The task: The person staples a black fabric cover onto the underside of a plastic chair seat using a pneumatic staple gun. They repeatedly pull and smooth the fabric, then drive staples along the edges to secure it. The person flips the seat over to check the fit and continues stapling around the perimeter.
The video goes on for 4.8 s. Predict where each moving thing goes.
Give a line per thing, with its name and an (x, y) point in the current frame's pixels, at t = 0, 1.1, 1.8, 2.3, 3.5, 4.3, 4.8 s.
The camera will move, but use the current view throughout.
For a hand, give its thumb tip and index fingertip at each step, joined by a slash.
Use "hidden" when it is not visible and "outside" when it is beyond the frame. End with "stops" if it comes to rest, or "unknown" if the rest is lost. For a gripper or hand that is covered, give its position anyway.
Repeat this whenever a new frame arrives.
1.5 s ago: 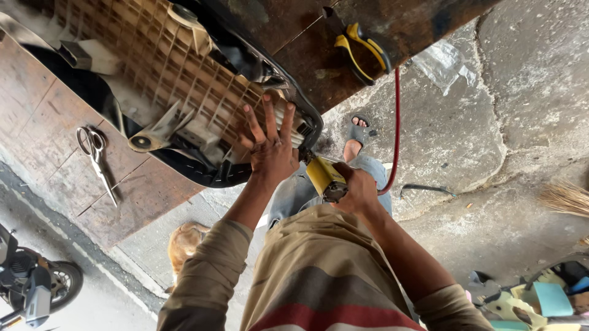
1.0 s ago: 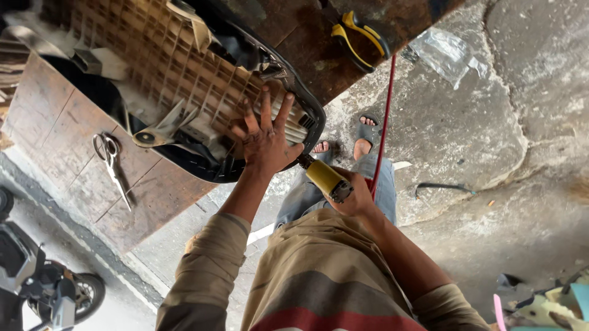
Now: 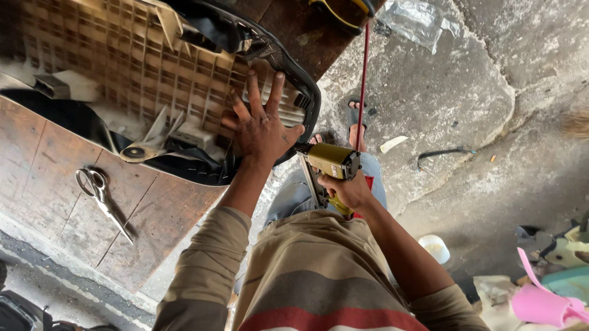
plastic seat with black cover: (129, 69) (130, 62) (135, 62) (218, 77) (126, 62) (155, 40) (156, 44)
yellow pneumatic staple gun: (331, 170) (321, 180) (326, 174) (316, 180) outside outside outside
left hand: (303, 129)/(275, 72) (312, 121)/(287, 61) (316, 117)/(294, 60) (306, 117)/(279, 63) (224, 36)/(213, 45) (137, 154)/(85, 123) (133, 134)/(98, 113)
right hand: (321, 178)/(318, 171) (312, 170)/(316, 169) (319, 166)/(318, 169) (293, 163)/(301, 167) outside (327, 88)/(326, 49) outside

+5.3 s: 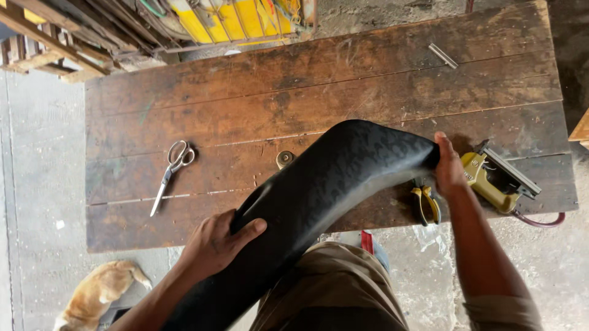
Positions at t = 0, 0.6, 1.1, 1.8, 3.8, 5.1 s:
plastic seat with black cover: (299, 211) (308, 228) (289, 233) (299, 225) (229, 238) (223, 242)
left hand: (264, 225)/(238, 233) (291, 179)/(297, 182) (294, 183)/(302, 178) (310, 202)/(315, 187) (253, 151)/(250, 167) (266, 156)/(260, 154)
right hand: (447, 128)/(427, 140) (443, 134)/(439, 137) (281, 243)/(280, 193) (281, 240)/(285, 193) (353, 177)/(300, 128) (292, 206)/(234, 155)

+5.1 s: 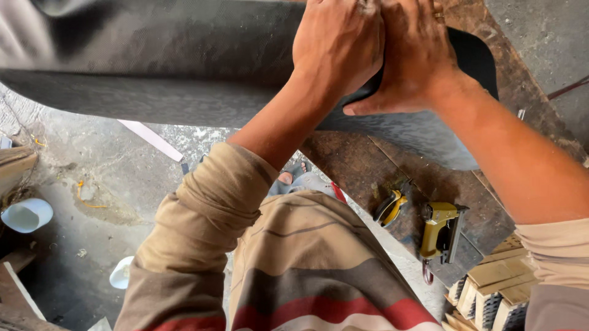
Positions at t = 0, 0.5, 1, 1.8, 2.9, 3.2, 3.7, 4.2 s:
plastic seat with black cover: (235, 64) (227, 66) (300, 104) (302, 71) (317, 81) (309, 87) (300, 93) (297, 95)
left hand: (371, 33)/(361, 25) (372, 19)/(354, 12) (286, 117)/(279, 80) (306, 146)/(304, 129) (346, 138)/(354, 117) (344, 135)/(350, 122) (345, 144)/(349, 132) (336, 144)/(345, 138)
right hand: (339, 107)/outside (342, 108)/(362, 8) (328, 140)/(353, 71) (358, 119)/(353, 118) (354, 145)/(356, 135) (348, 157)/(358, 140) (345, 147)/(340, 152) (347, 158)/(345, 170)

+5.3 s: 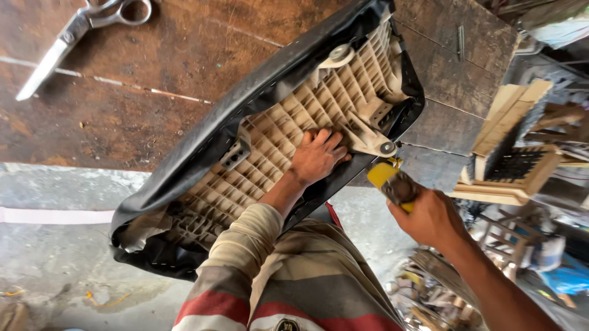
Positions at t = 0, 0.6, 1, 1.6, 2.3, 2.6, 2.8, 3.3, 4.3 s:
plastic seat with black cover: (271, 147) (271, 158) (269, 156) (269, 158) (270, 157) (271, 153) (269, 148) (277, 126) (270, 119)
yellow pneumatic staple gun: (396, 187) (394, 173) (383, 178) (368, 188) (340, 210) (394, 212) (436, 227) (425, 168) (435, 161)
left hand: (348, 155)/(347, 148) (355, 156)/(356, 146) (350, 151)/(357, 144) (360, 156)/(357, 147) (362, 155)/(356, 147) (359, 154)/(353, 148) (356, 157)/(349, 148) (363, 125)/(352, 111) (348, 114)/(346, 113)
right hand: (389, 203)/(405, 205) (384, 187)/(402, 190) (373, 194)/(392, 196) (361, 212)/(383, 215) (341, 230)/(358, 227) (382, 230)/(388, 221) (421, 239)/(426, 232) (417, 172)/(432, 156) (417, 125)/(427, 101)

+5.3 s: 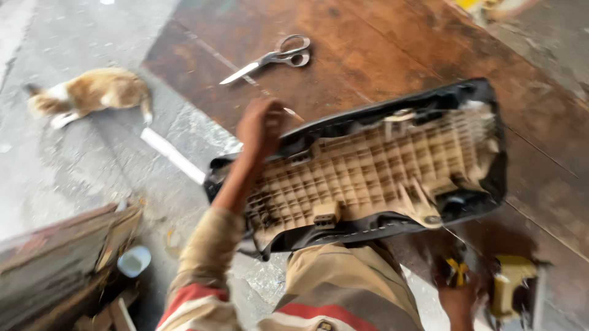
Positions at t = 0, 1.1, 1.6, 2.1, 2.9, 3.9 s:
plastic seat with black cover: (359, 170) (339, 180) (338, 180) (339, 181) (340, 182) (355, 172)
yellow and black pliers: (455, 269) (528, 207) (510, 199) (534, 216) (521, 231) (550, 256)
left hand: (281, 114)/(284, 107) (453, 220)/(463, 192) (455, 223)/(466, 196) (456, 221)/(467, 195) (457, 223)/(465, 195) (453, 206)/(458, 205)
right hand: (427, 258)/(472, 251) (546, 221)/(539, 220) (535, 213)/(536, 210) (554, 242)/(537, 229) (536, 258)/(532, 250) (518, 274)/(520, 257)

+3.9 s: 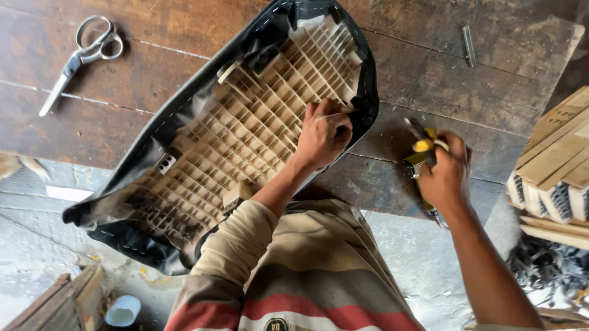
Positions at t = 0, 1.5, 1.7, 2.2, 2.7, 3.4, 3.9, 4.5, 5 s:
yellow and black pliers: (427, 143) (379, 177) stops
left hand: (345, 131)/(349, 128) (346, 149)/(330, 131) (343, 143)/(336, 121) (345, 141)/(343, 133) (344, 143)/(332, 125) (342, 148)/(342, 138) (348, 145)/(343, 132) (339, 160)/(323, 121) (335, 152)/(325, 122)
right hand: (425, 165)/(420, 148) (350, 177)/(353, 168) (354, 161)/(354, 153) (350, 139)/(346, 139) (353, 140)/(344, 141) (347, 146)/(346, 141) (363, 136)/(354, 128) (350, 134)/(348, 140) (346, 138)/(348, 131)

